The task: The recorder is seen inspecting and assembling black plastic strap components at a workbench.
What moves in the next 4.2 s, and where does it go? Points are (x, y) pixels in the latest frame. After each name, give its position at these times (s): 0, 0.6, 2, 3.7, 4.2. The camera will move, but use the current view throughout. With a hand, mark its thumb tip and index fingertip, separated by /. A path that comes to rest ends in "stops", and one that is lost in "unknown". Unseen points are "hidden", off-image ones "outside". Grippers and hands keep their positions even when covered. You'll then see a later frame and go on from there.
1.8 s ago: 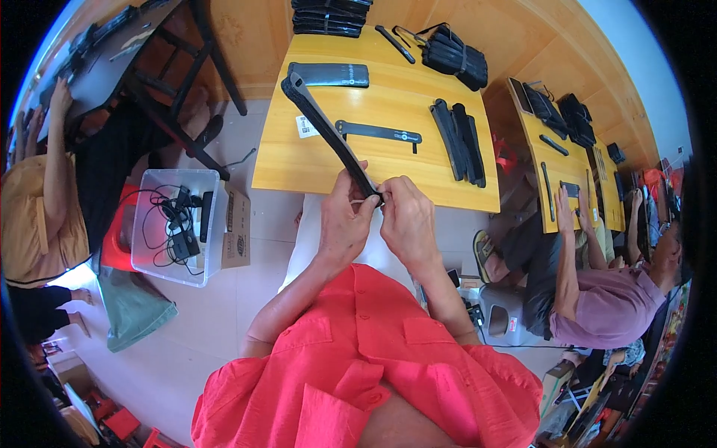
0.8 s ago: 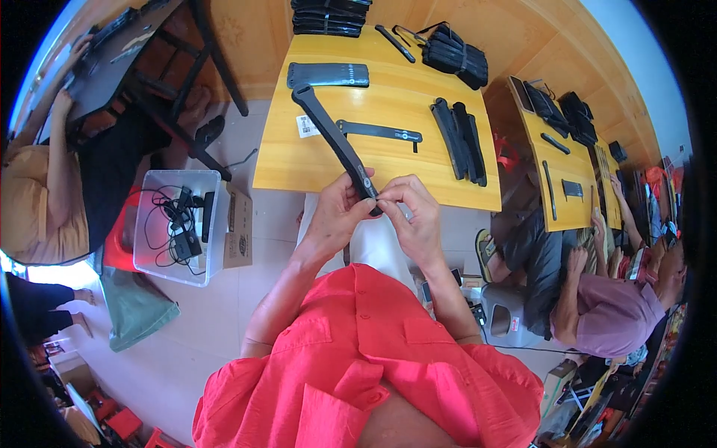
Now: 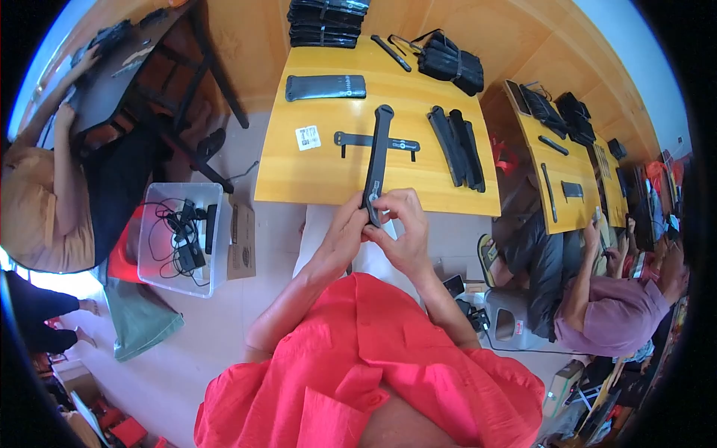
stack of black plastic straps: (378, 160) (407, 214) (301, 157) stops
black plastic strap with logo: hidden (434, 208) (445, 201) (376, 154) (377, 155)
left hand: (368, 210)/(384, 204) (364, 256)/(378, 256) (300, 195)/(288, 188) (333, 150)/(331, 149) (331, 148)/(332, 149)
right hand: (364, 227)/(377, 203) (449, 190)/(445, 200) (474, 207)/(470, 199) (421, 158)/(420, 156) (421, 160)/(421, 158)

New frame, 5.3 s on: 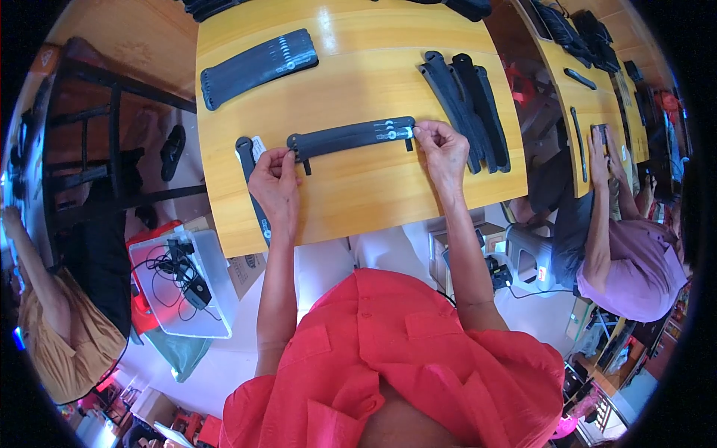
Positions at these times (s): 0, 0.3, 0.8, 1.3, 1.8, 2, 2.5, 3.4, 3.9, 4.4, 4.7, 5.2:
stack of black plastic straps: (250, 185) (250, 185) (250, 185) (250, 185) (250, 185) (250, 185) (250, 185) (250, 185) (250, 185) (250, 185) (260, 177) (274, 210)
left hand: (290, 153)/(290, 152) (292, 152)/(292, 151) (290, 154)/(290, 152) (291, 154)/(290, 153) (290, 152)/(290, 152) (291, 152)/(291, 152) (290, 149)/(285, 151) (361, 159)/(328, 123) (251, 263)/(260, 253) (263, 249)/(273, 243) (263, 257)/(270, 250) (291, 241)/(305, 232)
right hand: (416, 131)/(418, 127) (418, 130)/(419, 127) (416, 131)/(417, 128) (417, 128)/(418, 127) (416, 128)/(418, 126) (416, 128)/(419, 125) (417, 124)/(419, 125) (370, 155)/(381, 118) (298, 243)/(278, 223) (294, 233)/(282, 216) (279, 234)/(264, 221) (315, 255)/(308, 241)

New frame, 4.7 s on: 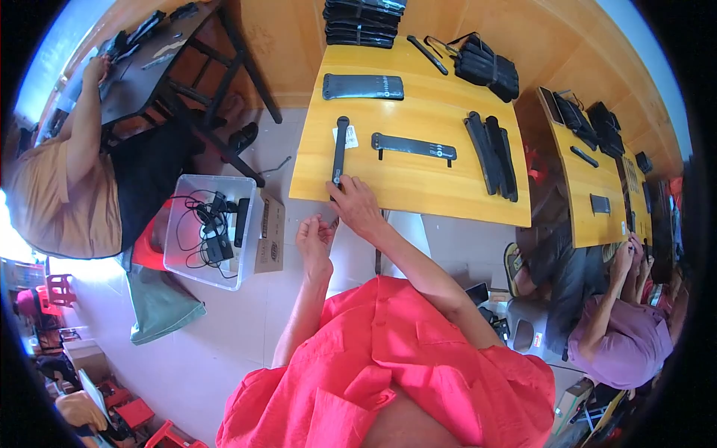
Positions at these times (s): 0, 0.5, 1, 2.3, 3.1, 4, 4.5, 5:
stack of black plastic straps: (339, 156) (345, 174) (358, 153) (374, 143) (367, 135) (364, 140) (379, 145) (404, 152)
left hand: (313, 217)/(320, 215) (349, 200)/(360, 201) (385, 191)/(388, 188) (419, 196)/(415, 188) (423, 199)/(412, 187) (415, 202)/(409, 186) (396, 197)/(407, 186) (398, 192)/(406, 202)
right hand: (335, 203)/(331, 184) (366, 213)/(366, 199) (411, 211)/(408, 200) (440, 210)/(441, 202) (435, 210)/(434, 203) (432, 200)/(431, 198) (424, 193)/(422, 188) (403, 215)/(417, 197)

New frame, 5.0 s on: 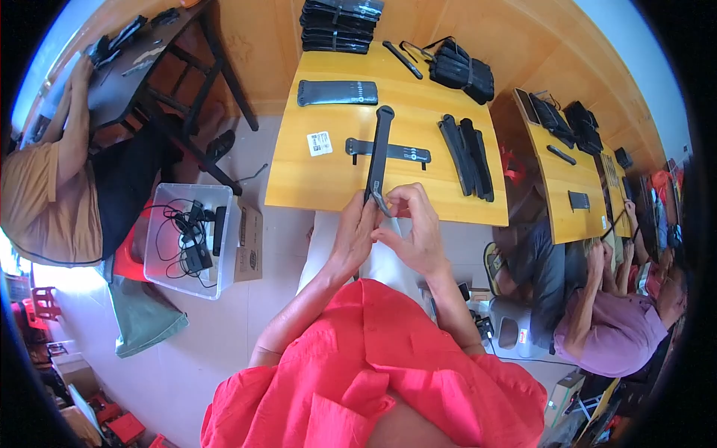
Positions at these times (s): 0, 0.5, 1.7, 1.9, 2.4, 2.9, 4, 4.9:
stack of black plastic straps: (379, 157) (395, 221) (299, 161) (296, 170) stops
black plastic strap with logo: hidden (465, 182) (449, 213) (401, 232) (396, 199) (389, 179) (385, 162) (384, 162)
left hand: (373, 196)/(381, 206) (364, 251)/(364, 264) (320, 195)/(306, 178) (396, 234)/(395, 203) (356, 198)/(359, 200) (347, 172)/(347, 170) (340, 157)/(339, 154) (341, 157)/(339, 155)
right hand: (378, 218)/(391, 200) (503, 160)/(490, 183) (474, 217)/(468, 218) (430, 224)/(423, 218) (435, 199)/(432, 195) (431, 182)/(430, 181) (428, 168)/(427, 167) (428, 167)/(427, 167)

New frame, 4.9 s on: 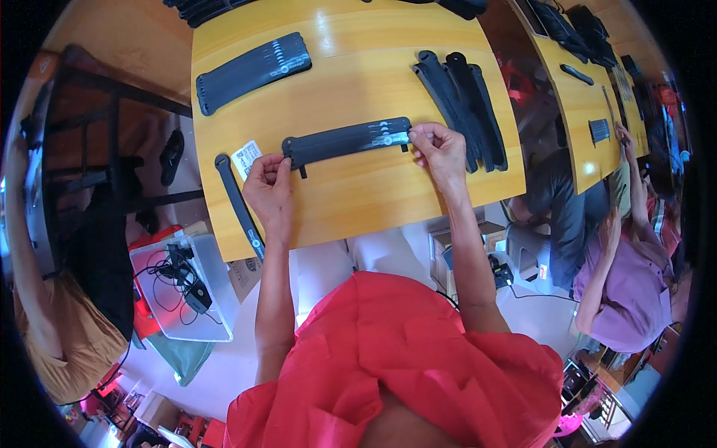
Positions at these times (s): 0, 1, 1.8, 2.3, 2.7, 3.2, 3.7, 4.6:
left hand: (287, 160)/(284, 158) (287, 159)/(285, 159) (287, 157)/(284, 156) (287, 157)/(284, 157) (286, 154)/(283, 154) (287, 146)/(281, 149) (328, 158)/(294, 129) (263, 274)/(256, 260)
right hand: (412, 133)/(411, 132) (412, 133)/(411, 134) (412, 132)/(412, 134) (412, 132)/(414, 133) (411, 130)/(413, 131) (411, 119)/(412, 122) (376, 152)/(387, 122) (287, 242)/(267, 225)

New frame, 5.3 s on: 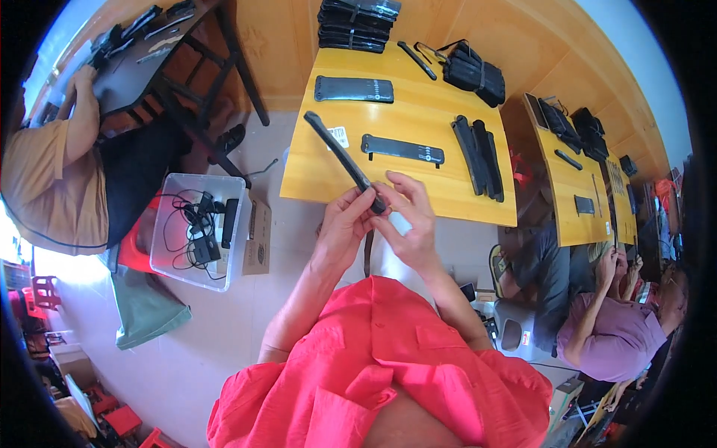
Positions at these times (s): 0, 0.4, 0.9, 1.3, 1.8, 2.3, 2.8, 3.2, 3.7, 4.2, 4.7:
stack of black plastic straps: (343, 159) (365, 156) (368, 157) (360, 156) (364, 156) (365, 159) (369, 171) (395, 192) (416, 226) (314, 217) (309, 167)
black plastic strap with logo: hidden hidden hidden hidden hidden hidden hidden hidden (463, 185) (585, 155) (505, 196)
left hand: (365, 189)/(379, 186) (395, 192)/(402, 189) (404, 193)/(408, 191) (402, 192)/(404, 188) (402, 193)/(404, 190) (407, 201)/(409, 196) (401, 212)/(406, 210) (399, 224)/(405, 237) (382, 259)/(373, 279) (292, 259)/(296, 279) (310, 197)/(322, 211)
right hand: (380, 216)/(381, 187) (414, 214)/(411, 203) (422, 211)/(419, 202) (419, 210)/(417, 199) (419, 206)/(418, 200) (425, 193)/(424, 191) (406, 226)/(405, 205) (408, 222)/(407, 217) (495, 156)/(490, 160) (571, 154)/(566, 158) (549, 193)/(545, 188)

